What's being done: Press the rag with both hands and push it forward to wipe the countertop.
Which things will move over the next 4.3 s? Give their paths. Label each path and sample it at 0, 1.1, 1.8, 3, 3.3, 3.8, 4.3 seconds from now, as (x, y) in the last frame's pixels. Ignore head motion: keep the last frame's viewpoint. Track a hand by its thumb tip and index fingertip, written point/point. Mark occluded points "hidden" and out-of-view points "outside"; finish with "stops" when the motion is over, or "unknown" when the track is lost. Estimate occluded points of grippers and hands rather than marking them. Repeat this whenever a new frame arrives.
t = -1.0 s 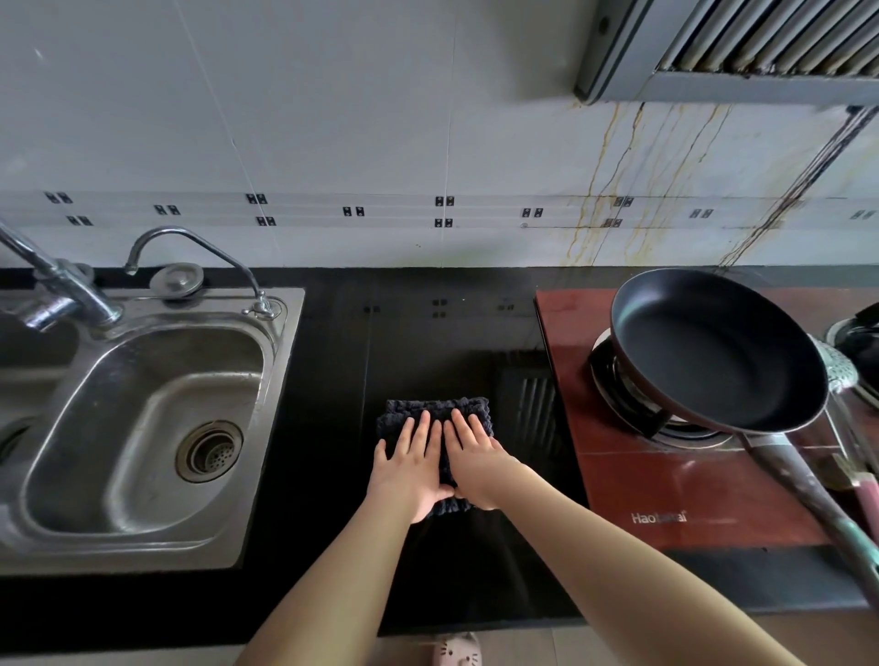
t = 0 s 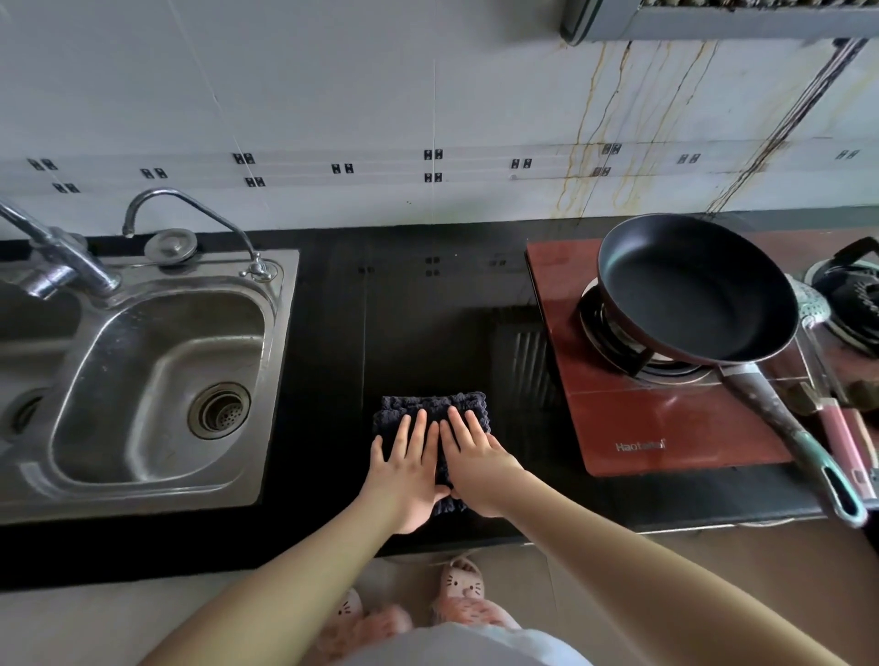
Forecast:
dark folded rag: (431, 448) (442, 473) (514, 420) (493, 255) (491, 248) (493, 259) (487, 310)
left hand: (451, 483)/(432, 421) (474, 506)/(450, 441) (543, 448)/(522, 390) (514, 271)/(493, 236) (518, 263)/(492, 230) (517, 280)/(493, 245) (464, 347)/(481, 295)
right hand: (450, 479)/(444, 413) (471, 496)/(457, 436) (549, 439)/(525, 384) (512, 277)/(500, 234) (517, 263)/(501, 222) (511, 262)/(499, 236) (502, 346)/(494, 308)

